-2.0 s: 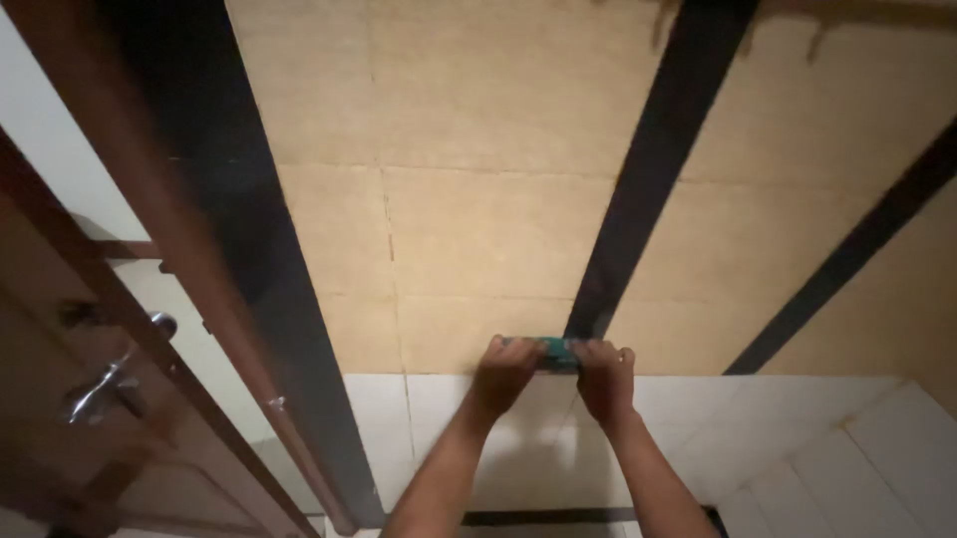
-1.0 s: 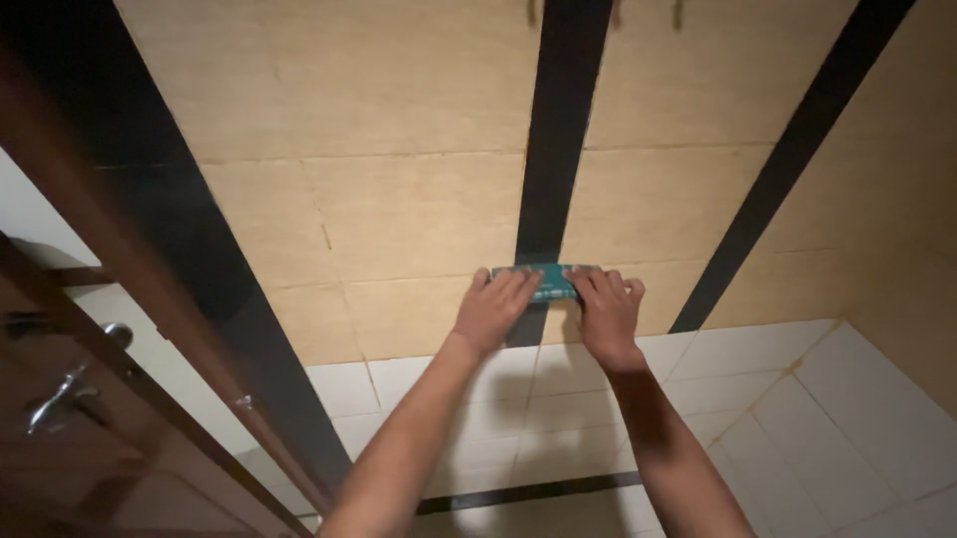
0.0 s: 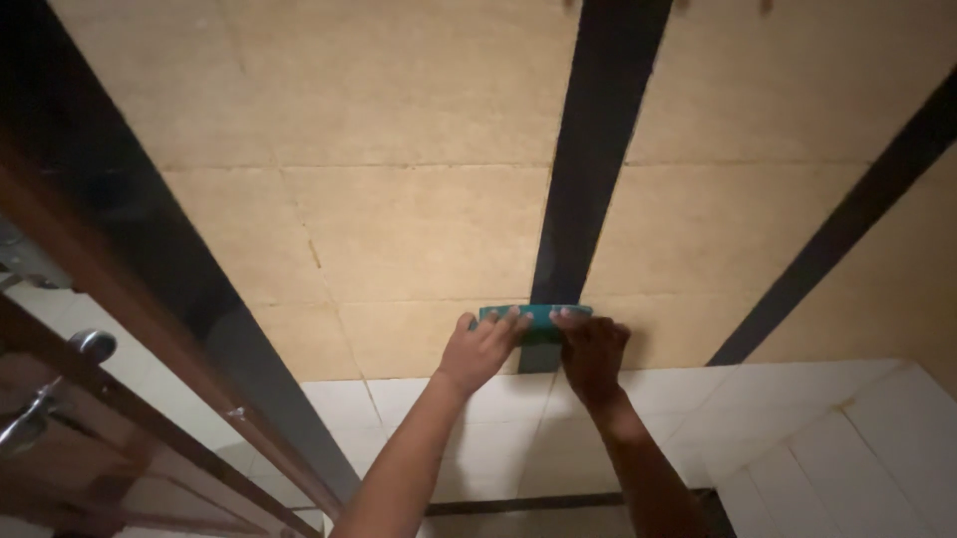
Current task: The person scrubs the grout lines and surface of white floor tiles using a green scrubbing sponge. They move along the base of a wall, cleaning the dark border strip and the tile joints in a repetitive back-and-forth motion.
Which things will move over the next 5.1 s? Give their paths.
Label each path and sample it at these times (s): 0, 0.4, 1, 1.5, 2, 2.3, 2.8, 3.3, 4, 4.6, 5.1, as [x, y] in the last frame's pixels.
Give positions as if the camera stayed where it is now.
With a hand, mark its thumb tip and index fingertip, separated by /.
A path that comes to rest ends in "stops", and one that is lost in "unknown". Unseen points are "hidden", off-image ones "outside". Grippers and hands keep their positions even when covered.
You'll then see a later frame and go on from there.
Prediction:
folded green checked cloth: [538, 321] [530, 331] [497, 372] [480, 387] [456, 334] [441, 262] [415, 166] [400, 186] [517, 282] [505, 270] [476, 268]
left hand: [513, 340]/[525, 315] [502, 347]/[511, 328] [467, 384]/[484, 348] [455, 410]/[466, 375] [428, 354]/[438, 323] [402, 280]/[417, 246] [381, 192]/[389, 158] [368, 203]/[379, 177] [484, 303]/[496, 279] [481, 280]/[492, 260] [454, 284]/[461, 274]
right hand: [569, 330]/[555, 317] [564, 344]/[550, 324] [508, 390]/[504, 354] [498, 405]/[480, 374] [479, 345]/[457, 322] [466, 284]/[448, 249] [442, 176]/[409, 151] [418, 184]/[396, 169] [514, 293]/[507, 278] [536, 294]/[516, 262] [490, 271]/[470, 255]

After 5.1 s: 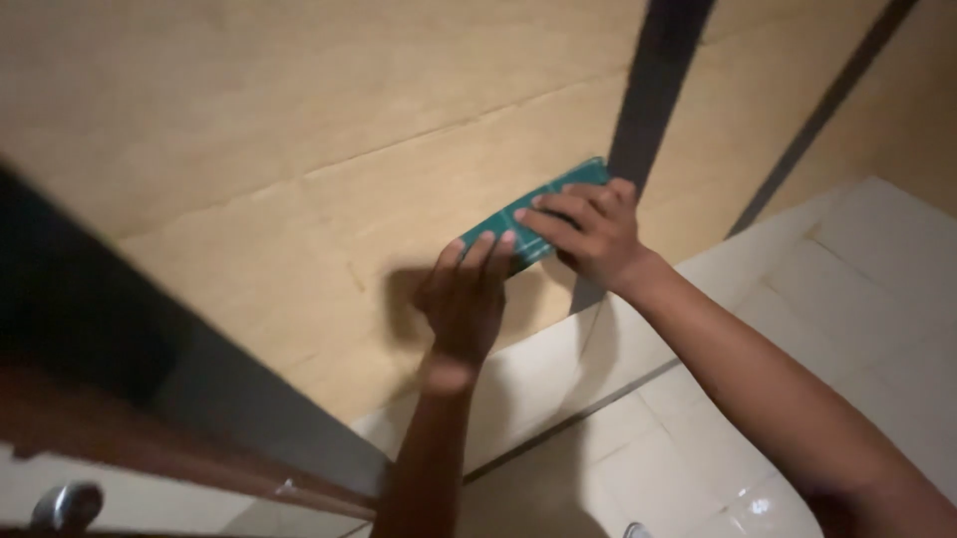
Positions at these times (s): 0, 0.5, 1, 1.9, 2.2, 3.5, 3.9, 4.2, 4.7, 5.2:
folded green checked cloth: [526, 227] [543, 220] [574, 218] [623, 248] [608, 262] [583, 428] [561, 455] [525, 428] [538, 442] [475, 461]
left hand: [498, 252]/[508, 239] [502, 251]/[514, 237] [540, 236]/[567, 211] [604, 262]/[623, 238] [585, 284]/[602, 266] [514, 515]/[520, 478] [496, 516]/[492, 469] [460, 499]/[456, 459] [453, 505]/[446, 490] [441, 498]/[437, 470]
right hand: [542, 226]/[520, 213] [542, 223]/[528, 220] [594, 217]/[580, 203] [648, 257]/[631, 230] [628, 266]/[613, 247] [608, 425]/[579, 422] [589, 450]/[563, 444] [554, 435]/[529, 430] [549, 450]/[535, 443] [485, 462]/[475, 459]

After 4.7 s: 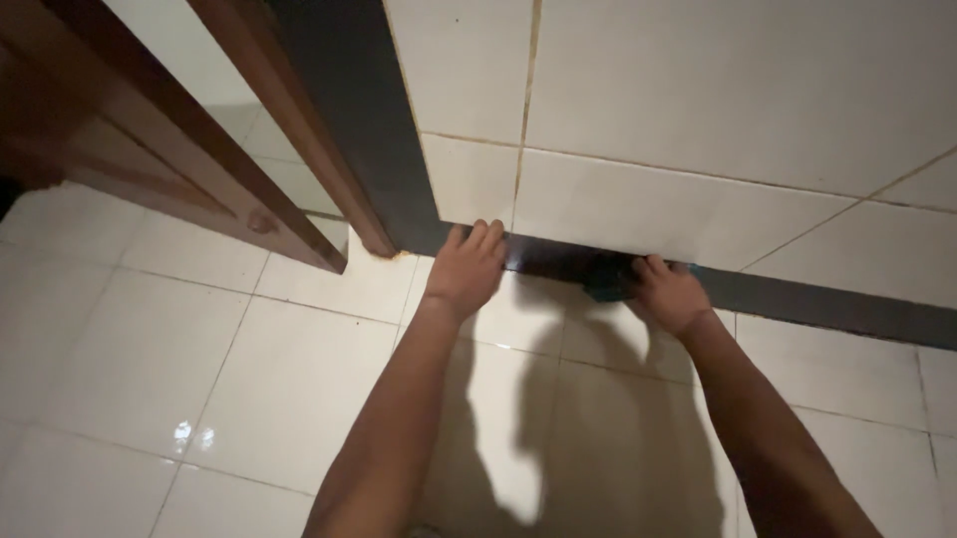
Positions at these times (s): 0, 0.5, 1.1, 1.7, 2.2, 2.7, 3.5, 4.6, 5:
folded green checked cloth: [625, 279] [548, 239] [565, 247] [562, 273] [563, 284] [568, 285] [686, 23] [640, 172] [653, 147]
left hand: [497, 266]/[497, 248] [487, 252]/[498, 222] [491, 251]/[503, 218] [533, 311]/[554, 236] [537, 310]/[568, 232] [536, 310]/[557, 240] [613, 66]/outside [581, 195]/[612, 143] [588, 181]/[630, 120]
right hand: [633, 295]/[621, 279] [559, 247]/[549, 236] [582, 250]/[566, 236] [585, 279]/[558, 261] [584, 290]/[569, 270] [578, 294]/[565, 271] [721, 115]/[733, 25] [667, 208]/[654, 167] [681, 191]/[673, 137]

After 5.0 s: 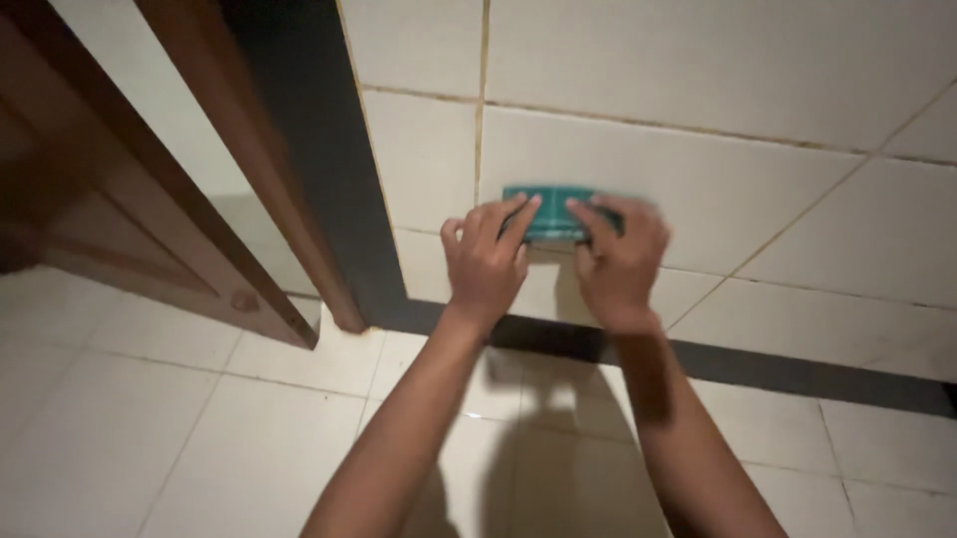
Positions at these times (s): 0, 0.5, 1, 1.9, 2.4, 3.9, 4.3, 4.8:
folded green checked cloth: [558, 214] [570, 238] [593, 250] [553, 340] [534, 349] stops
left hand: [517, 239]/[538, 197] [537, 261]/[556, 218] [554, 257]/[576, 228] [536, 358]/[547, 319] [503, 348]/[514, 336] [519, 356]/[522, 346] [524, 342]/[523, 332] [519, 334]/[519, 324]
right hand: [583, 244]/[569, 207] [603, 262]/[584, 226] [617, 277]/[608, 243] [570, 345]/[562, 327] [540, 354]/[535, 337] [532, 351]/[541, 345] [538, 348]/[539, 339] [533, 337]/[539, 330]

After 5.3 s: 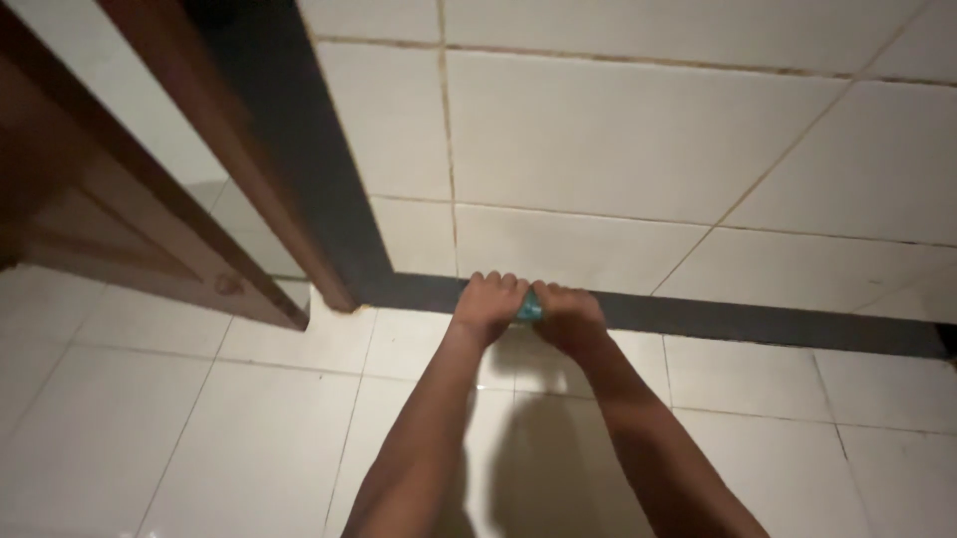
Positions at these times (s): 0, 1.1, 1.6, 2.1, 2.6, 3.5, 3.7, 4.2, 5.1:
folded green checked cloth: [531, 305] [533, 311] [533, 311] [533, 312] [539, 303] [575, 126] [559, 118] [503, 251] [534, 264]
left hand: [507, 301]/[515, 290] [515, 305]/[521, 296] [514, 308]/[523, 296] [507, 313]/[520, 296] [513, 298]/[513, 293] [496, 249]/[491, 201] [474, 264]/[482, 222] [409, 261]/[415, 247] [461, 270]/[469, 258]
right hand: [535, 302]/[541, 297] [542, 317]/[540, 298] [546, 311]/[544, 301] [545, 323]/[547, 287] [548, 317]/[543, 283] [613, 163]/[601, 122] [593, 163]/[582, 119] [518, 256]/[491, 241] [555, 276]/[520, 258]

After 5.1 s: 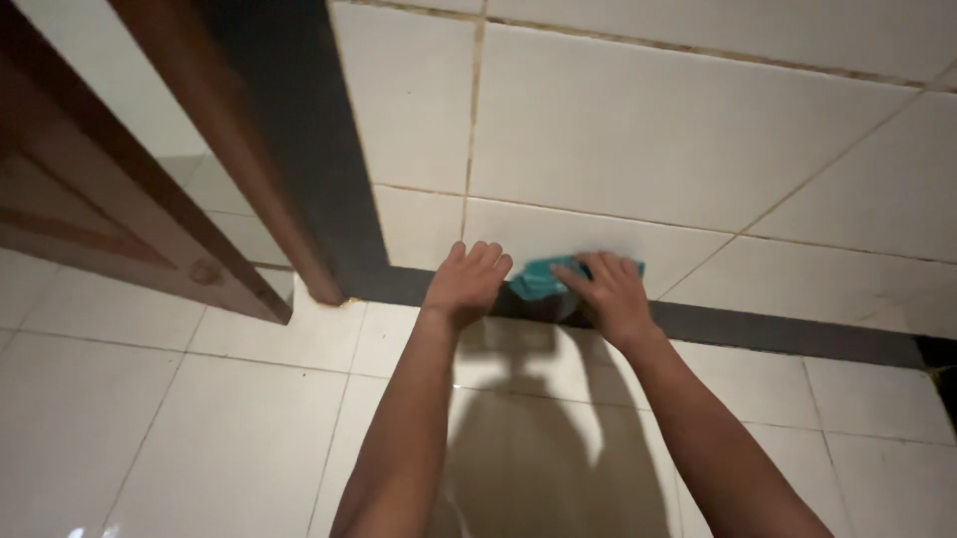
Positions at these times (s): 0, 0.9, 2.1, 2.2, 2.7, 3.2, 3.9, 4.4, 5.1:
folded green checked cloth: [568, 278] [632, 329] [595, 291] [594, 284] [628, 130] outside outside outside outside
left hand: [492, 281]/[501, 268] [553, 309]/[557, 293] [561, 302]/[566, 291] [554, 294]/[559, 279] [573, 138]/[591, 104] outside outside outside outside
right hand: [590, 292]/[555, 271] [647, 341]/[641, 318] [615, 306]/[620, 294] [616, 300]/[618, 275] [653, 158]/[656, 130] outside outside outside outside

